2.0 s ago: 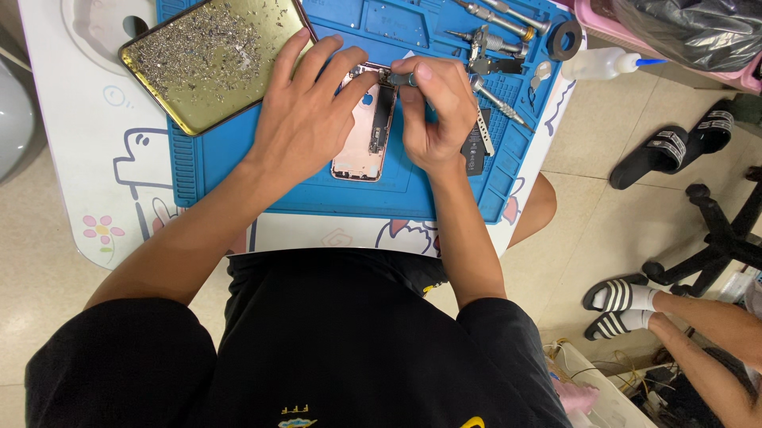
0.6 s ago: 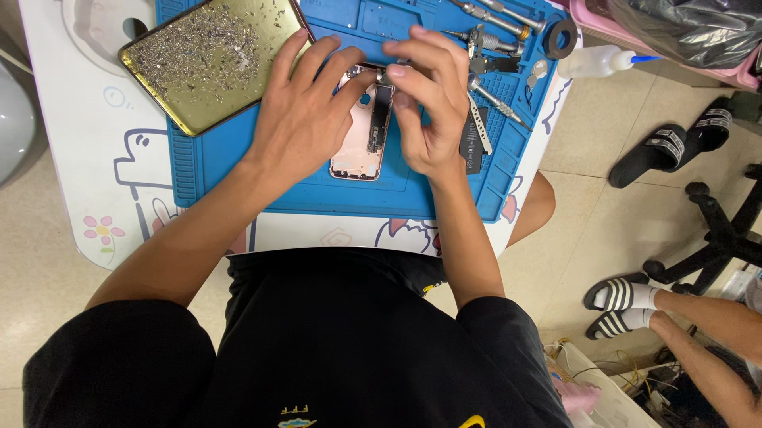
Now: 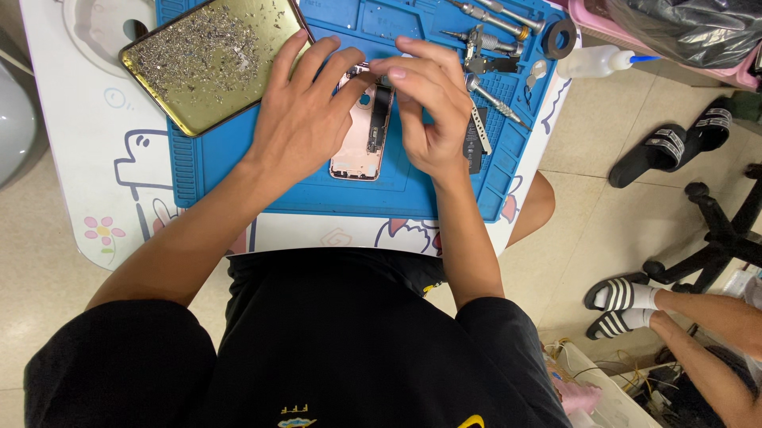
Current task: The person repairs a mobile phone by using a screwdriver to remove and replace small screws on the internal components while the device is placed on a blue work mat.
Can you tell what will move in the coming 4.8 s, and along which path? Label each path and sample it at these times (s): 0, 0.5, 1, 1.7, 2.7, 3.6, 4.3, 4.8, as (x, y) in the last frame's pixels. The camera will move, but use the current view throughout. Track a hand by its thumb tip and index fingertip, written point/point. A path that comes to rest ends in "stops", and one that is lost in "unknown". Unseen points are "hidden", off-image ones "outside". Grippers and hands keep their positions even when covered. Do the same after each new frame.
right hand: (404, 86)/(388, 78) (402, 83)/(392, 74) (394, 83)/(388, 77) (398, 82)/(390, 80) (396, 85)/(393, 80) (400, 80)/(399, 77) (398, 78)/(411, 70) (401, 81)/(404, 77)

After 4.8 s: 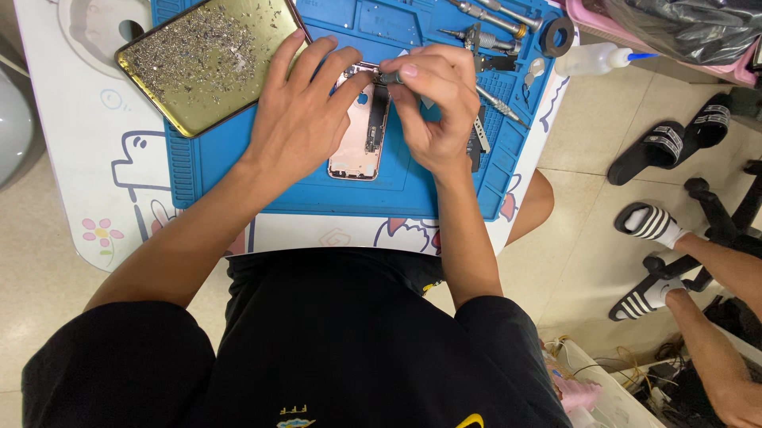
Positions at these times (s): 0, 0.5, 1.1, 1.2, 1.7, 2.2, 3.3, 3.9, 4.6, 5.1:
blue precision screwdriver: (391, 77) (394, 75) (392, 78) (394, 73) (387, 78) (392, 76) (397, 74) (397, 73) (399, 73) (405, 70)
right hand: (398, 80)/(401, 76) (403, 77)/(405, 70) (392, 78)/(402, 74) (392, 86)/(405, 65) (390, 82)/(396, 77) (399, 83)/(402, 72) (393, 80)/(401, 68) (392, 82)/(401, 73) (397, 81)/(408, 66) (407, 76)/(414, 54)

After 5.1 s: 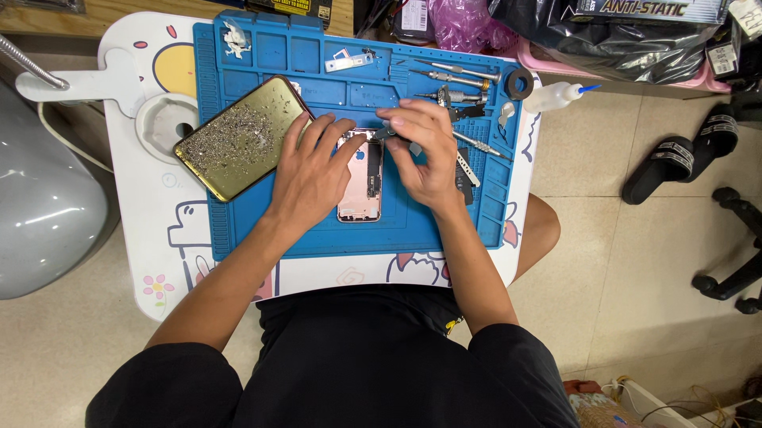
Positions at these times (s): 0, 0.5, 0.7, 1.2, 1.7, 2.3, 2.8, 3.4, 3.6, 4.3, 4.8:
blue precision screwdriver: (383, 133) (379, 136) (380, 134) (380, 136) (383, 134) (387, 134) (399, 125) (417, 111) (404, 123) (426, 101) (417, 102)
left hand: (342, 153)/(363, 137) (341, 154)/(363, 135) (341, 153)/(364, 134) (342, 152)/(364, 135) (341, 153)/(363, 135) (342, 153)/(364, 134) (341, 154)/(364, 133) (345, 153)/(359, 133) (354, 151)/(345, 129) (350, 140)/(346, 140) (346, 99)/(337, 101)
right hand: (386, 137)/(387, 121) (380, 144)/(383, 131) (382, 136)/(378, 123) (381, 139)/(382, 129) (384, 139)/(384, 120) (382, 142)/(391, 125) (396, 131)/(409, 109) (432, 114)/(460, 90) (416, 124)/(440, 98) (442, 107)/(465, 97) (424, 107)/(444, 95)

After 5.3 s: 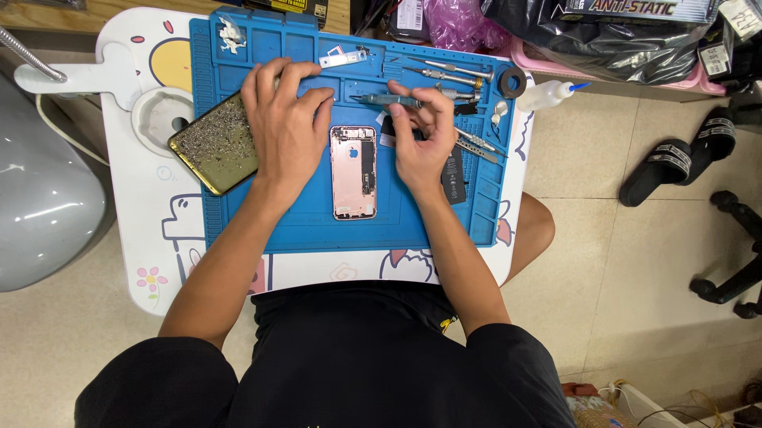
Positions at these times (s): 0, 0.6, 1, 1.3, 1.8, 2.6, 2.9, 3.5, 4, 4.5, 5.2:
blue precision screwdriver: (388, 100) (385, 95) (406, 102) stops
left hand: (333, 97)/(331, 93) (332, 95)/(326, 92) (343, 101)/(343, 95) (364, 114)/(355, 100) (362, 112)/(357, 107) stops
right hand: (396, 107)/(413, 97) (397, 106)/(408, 96) (421, 106)/(439, 94) (419, 107)/(437, 94) (420, 108)/(437, 93) (418, 111)/(439, 81) (420, 108)/(444, 74) (423, 107)/(444, 73) (419, 108)/(454, 83) (424, 106)/(446, 92) (424, 106)/(445, 92)

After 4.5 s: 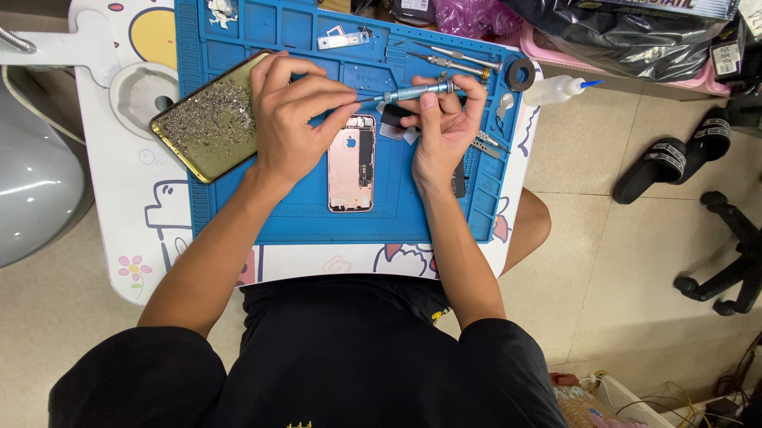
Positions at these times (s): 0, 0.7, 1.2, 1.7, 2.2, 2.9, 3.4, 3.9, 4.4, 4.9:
blue precision screwdriver: (411, 93) (410, 93) (409, 93) (408, 94) (409, 94) (406, 99) (404, 98) (422, 95) (404, 118) (392, 118)
left hand: (364, 101)/(357, 98) (365, 101)/(357, 96) (366, 101)/(357, 99) (366, 102)/(356, 101) (366, 102)/(356, 100) (363, 100)/(358, 106) (363, 100)/(358, 106) (369, 114)/(358, 103) (355, 104)/(352, 108) (349, 101)/(351, 113)
right hand: (428, 95)/(451, 82) (428, 96)/(450, 81) (428, 96)/(450, 82) (426, 98)/(449, 82) (426, 97)/(449, 81) (420, 103)/(450, 92) (404, 107)/(445, 86) (424, 103)/(466, 85) (405, 124)/(440, 108) (392, 125)/(422, 110)

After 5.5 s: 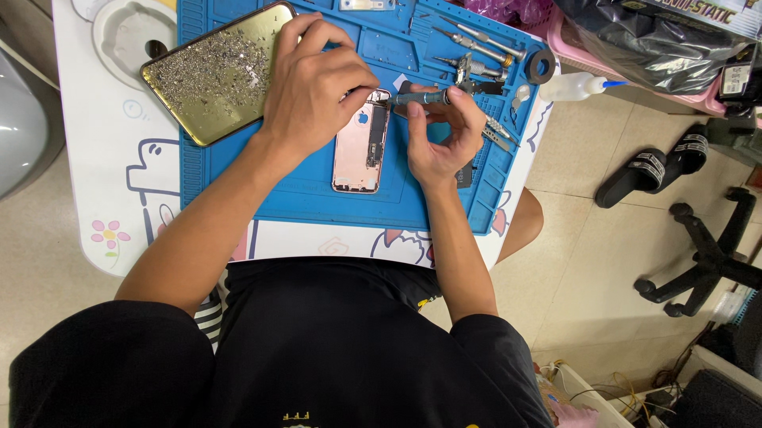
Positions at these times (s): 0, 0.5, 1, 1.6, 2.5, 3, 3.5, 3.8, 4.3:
blue precision screwdriver: (416, 97) (410, 104) (381, 102) (403, 95) (399, 95) (403, 94) (448, 78) (436, 80) (473, 80)
left hand: (373, 73)/(372, 89) (373, 73)/(373, 88) (369, 80)/(374, 89) (371, 77)/(377, 87) (373, 79)/(378, 86) (373, 74)/(377, 86) (381, 84)/(379, 85) (390, 86)/(383, 88) (375, 48)/(363, 45)
right hand: (413, 107)/(450, 92) (406, 110)/(433, 101) (388, 105)/(390, 104) (413, 104)/(425, 94) (399, 110)/(411, 97) (402, 106)/(424, 90) (454, 86)/(495, 72) (439, 89)/(483, 73) (479, 88)/(514, 80)

